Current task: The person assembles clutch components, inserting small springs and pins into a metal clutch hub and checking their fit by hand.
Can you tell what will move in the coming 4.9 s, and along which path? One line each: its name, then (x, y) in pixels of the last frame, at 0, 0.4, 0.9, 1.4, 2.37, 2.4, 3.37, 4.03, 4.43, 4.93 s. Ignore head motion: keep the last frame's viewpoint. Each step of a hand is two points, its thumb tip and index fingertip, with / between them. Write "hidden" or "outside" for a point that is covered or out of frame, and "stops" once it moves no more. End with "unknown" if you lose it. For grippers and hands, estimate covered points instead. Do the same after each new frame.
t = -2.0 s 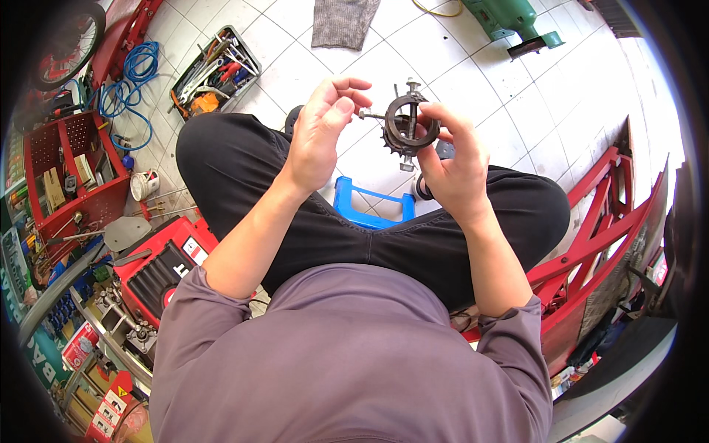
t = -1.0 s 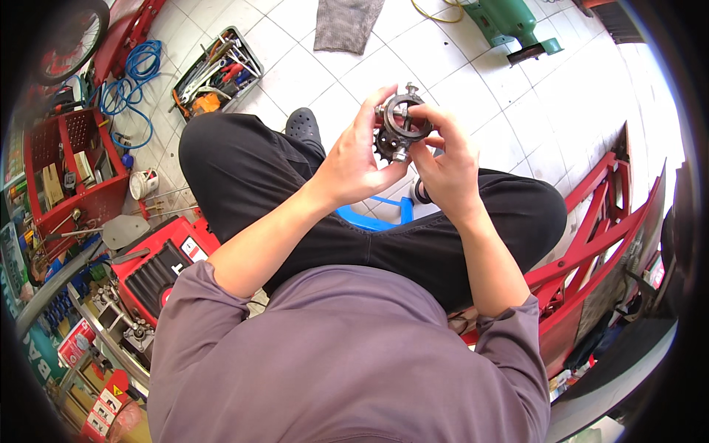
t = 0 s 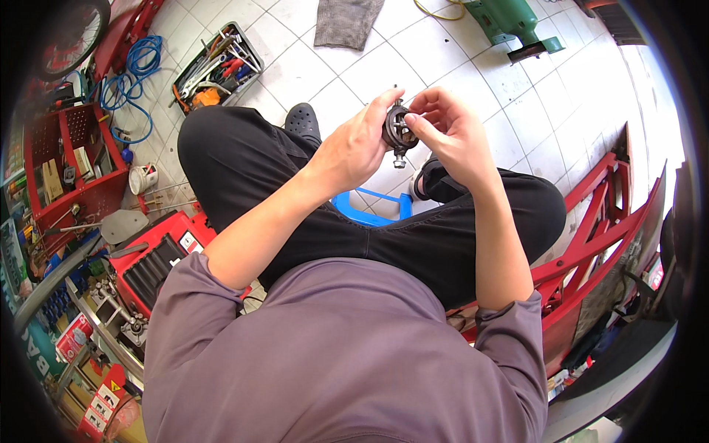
dark metal clutch hub with sprocket and side bolts: (400, 128) (396, 130) (398, 137) (394, 129) (410, 123) (411, 124) (416, 116) (414, 123) (414, 118) (419, 116)
thin dark bolt: hidden hidden hidden hidden (383, 129) (383, 129) (384, 114) (391, 109) (389, 102) (389, 102)
left hand: (381, 129)/(395, 90) (383, 131)/(389, 84) (392, 144)/(398, 95) (385, 138)/(389, 110) (382, 137)/(382, 120) (382, 136)/(382, 120) (386, 128)/(389, 109) (378, 118)/(381, 109) (373, 105)/(372, 92) (377, 111)/(382, 88)
right hand: (410, 119)/(409, 110) (408, 127)/(404, 121) (410, 141)/(408, 131) (412, 137)/(416, 127) (397, 145)/(406, 96) (398, 145)/(406, 96) (400, 135)/(419, 92) (443, 112)/(429, 94) (403, 141)/(406, 104) (398, 125)/(403, 101)

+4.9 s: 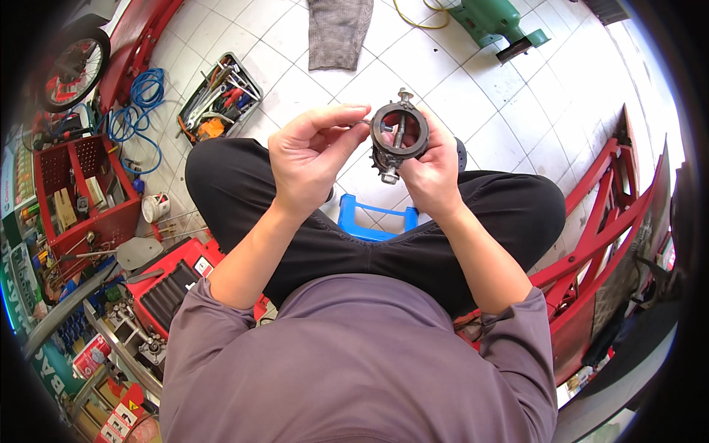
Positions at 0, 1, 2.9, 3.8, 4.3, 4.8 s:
dark metal clutch hub with sprocket and side bolts: (399, 132) (393, 138) (405, 155) stops
thin dark bolt: (368, 122) (362, 125) (382, 146) stops
left hand: (359, 131)/(360, 110) (357, 132)/(344, 104) (375, 149)/(369, 141) stops
right hand: (380, 142)/(382, 119) (380, 149)/(379, 119) (403, 149)/(396, 139) stops

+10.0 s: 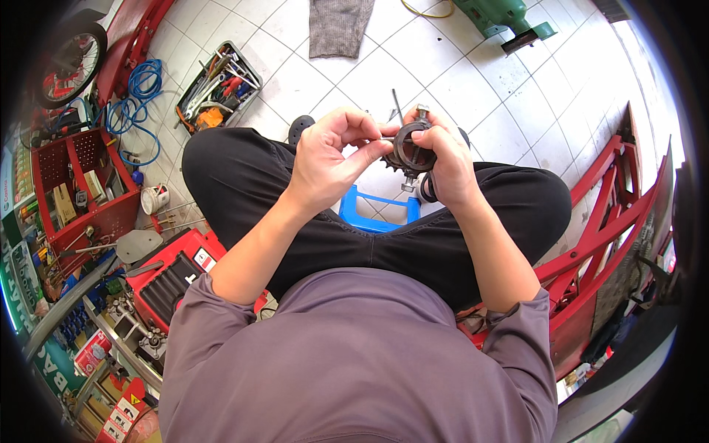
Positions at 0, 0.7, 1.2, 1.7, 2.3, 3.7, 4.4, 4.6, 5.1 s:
dark metal clutch hub with sprocket and side bolts: (413, 148) (412, 149) (409, 151) (408, 152) (409, 152) (394, 160) (404, 128) (400, 118) (386, 127)
thin dark bolt: (388, 138) (387, 139) (382, 142) (382, 144) (383, 142) (376, 121) hidden hidden hidden
left hand: (383, 148)/(374, 135) (379, 146)/(381, 130) (378, 131)/(383, 127) (378, 138)/(382, 134) (377, 137)/(383, 134) (368, 127)/(380, 134) (381, 104)/(397, 103) (378, 101)/(393, 99) (371, 122)/(379, 120)
right hand: (418, 134)/(402, 123) (411, 141)/(401, 129) (409, 145)/(399, 132) (408, 145)/(400, 135) (409, 144)/(401, 134) (385, 150)/(395, 147) (394, 96)/(401, 110) (391, 87)/(395, 104) (389, 126)/(392, 122)

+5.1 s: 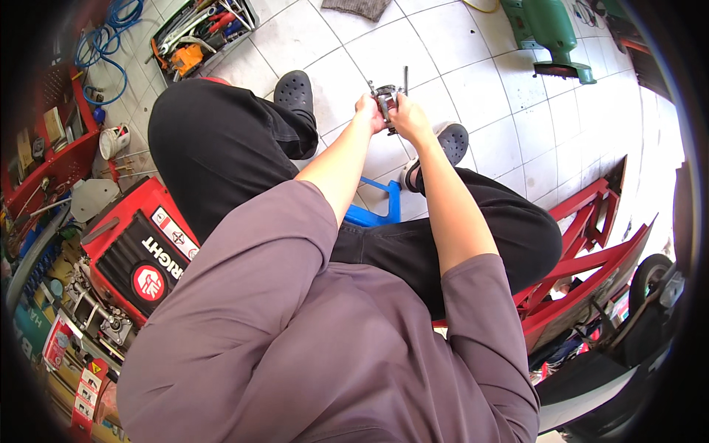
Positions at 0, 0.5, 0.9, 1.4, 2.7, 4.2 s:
dark metal clutch hub with sprocket and side bolts: (388, 106) (386, 100) (441, 99) (431, 98) (429, 94) (389, 69)
thin dark bolt: hidden hidden (369, 93) (365, 94) (342, 94) (358, 87)
left hand: (370, 94)/(380, 95) (365, 94)/(371, 97) (371, 94)/(368, 101) (369, 98)/(365, 99) (352, 110)/(341, 102) (360, 88)/(362, 95)
right hand: (392, 107)/(396, 102) (395, 100)/(390, 93) (438, 103)/(450, 97) (430, 106)/(439, 100) (427, 105)/(433, 98) (392, 81)/(396, 68)

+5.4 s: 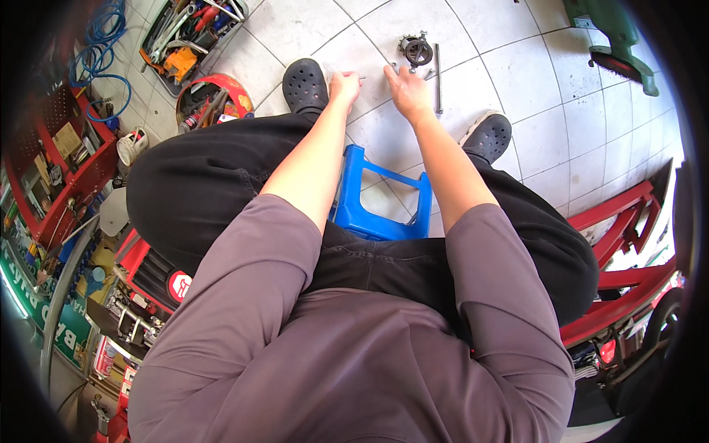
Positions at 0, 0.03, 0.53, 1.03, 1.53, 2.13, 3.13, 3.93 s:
thin dark bolt: (361, 79) (361, 78) (384, 111) (556, 112) (536, 217) (537, 246) (530, 263) (528, 250)
small metal nut: hidden hidden hidden hidden (556, 195) (558, 225) (553, 244) (548, 263)
left hand: (355, 77)/(357, 80) (355, 76)/(358, 78) (385, 104)/(383, 110) (539, 75)/(548, 75) (494, 141)/(535, 194) (507, 191)/(522, 222) (503, 216)/(514, 244) (493, 194)/(520, 230)
right hand: (395, 81)/(393, 76) (394, 81)/(392, 75) (417, 112)/(422, 104) (603, 216)/(615, 175) (548, 216)/(564, 171) (540, 236)/(567, 224) (591, 275)/(538, 218) (564, 324)/(512, 277)

